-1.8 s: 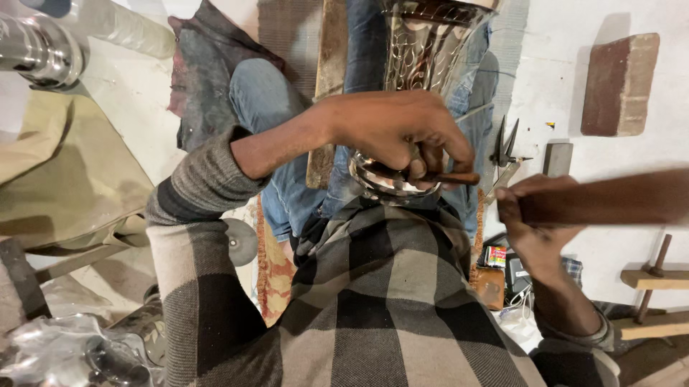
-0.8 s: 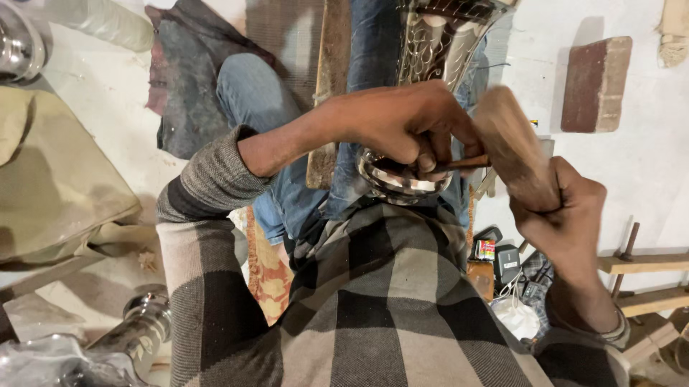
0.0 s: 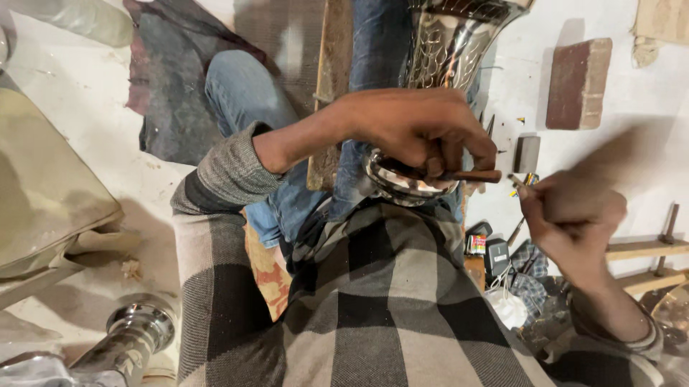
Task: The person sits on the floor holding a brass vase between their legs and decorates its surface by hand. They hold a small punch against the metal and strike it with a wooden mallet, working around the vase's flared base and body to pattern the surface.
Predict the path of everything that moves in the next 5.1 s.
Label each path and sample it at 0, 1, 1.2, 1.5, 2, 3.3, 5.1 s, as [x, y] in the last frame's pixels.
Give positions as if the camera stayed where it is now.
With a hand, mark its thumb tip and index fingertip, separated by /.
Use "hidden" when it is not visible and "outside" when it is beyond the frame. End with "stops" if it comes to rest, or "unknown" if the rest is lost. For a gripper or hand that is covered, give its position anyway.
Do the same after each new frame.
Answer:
engraved shiny metal vase: [442, 69] [437, 68] [442, 67] [443, 65] [436, 64] [432, 61] [447, 130]
small metal punch: [466, 175] [453, 180] [462, 177] [461, 165] [444, 169] [431, 166] hidden
wooden mallet stick: [603, 174] [625, 214] [569, 184] [572, 177] [529, 165] [537, 173] [562, 209]
left hand: [434, 169]/[482, 177] [422, 167]/[455, 190] [433, 169]/[467, 181] [427, 169]/[460, 166] [424, 166]/[463, 172] [417, 160]/[456, 162] [560, 64]/[576, 37]
right hand: [529, 206]/[533, 197] [529, 193]/[540, 198] [530, 196]/[544, 191] [524, 188]/[529, 181] [540, 195]/[552, 194] [559, 200]/[573, 187] [465, 189]/[484, 183]

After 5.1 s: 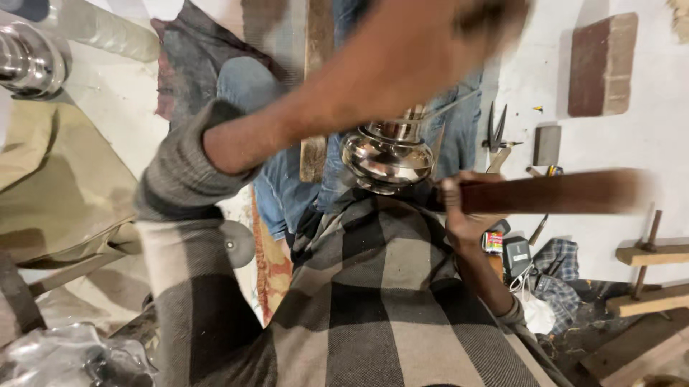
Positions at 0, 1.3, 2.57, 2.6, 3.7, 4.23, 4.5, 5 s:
engraved shiny metal vase: [398, 112] [411, 61] stops
small metal punch: hidden [461, 153] [454, 164] [455, 162] [451, 155] [449, 161] [450, 155] [448, 148]
wooden mallet stick: [547, 193] [483, 162] [483, 174] [487, 172] [534, 148] [514, 165] [579, 149] [497, 140]
left hand: [497, 38]/[513, 8] [425, 145]/[470, 141] [424, 146]/[469, 155] [429, 146]/[475, 152] [412, 141]/[464, 151] [421, 151]/[470, 152] [414, 146]/[476, 145] [415, 151]/[469, 139]
right hand: [446, 176]/[467, 170] [468, 203]/[478, 201] [473, 203]/[485, 215] [471, 205]/[482, 211] [481, 199]/[493, 202] [484, 199]/[494, 199] [488, 187]/[496, 185] [498, 194]/[503, 189]

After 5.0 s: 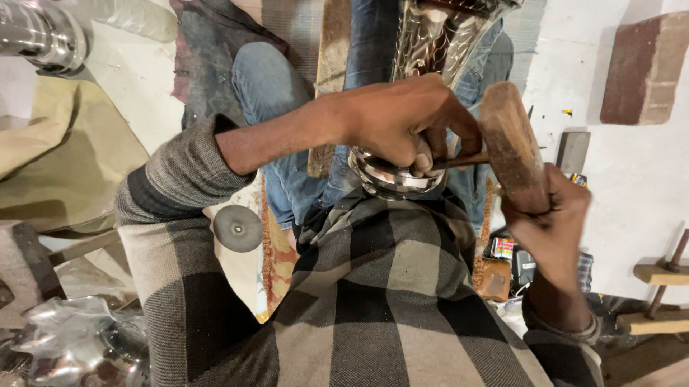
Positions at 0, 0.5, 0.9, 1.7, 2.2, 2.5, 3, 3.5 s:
small metal punch: [459, 161] [450, 175] [454, 170] [436, 174] [442, 165] [442, 159] [431, 170] [429, 159]
wooden mallet stick: [515, 151] [551, 208] [530, 159] [536, 184] [602, 165] [521, 139] [585, 212] [616, 170]
left hand: [424, 161]/[481, 154] [416, 156]/[446, 173] [414, 158]/[474, 160] [408, 164]/[458, 175] [410, 168]/[460, 158] [396, 155]/[448, 151] [396, 158]/[434, 173] [396, 155]/[433, 157]
right hand: [510, 208]/[515, 204] [501, 203]/[520, 197] [506, 198]/[517, 212] [520, 194]/[530, 196] [504, 190]/[525, 187] [511, 191]/[521, 185] [517, 191]/[538, 182] [522, 199]/[532, 196]

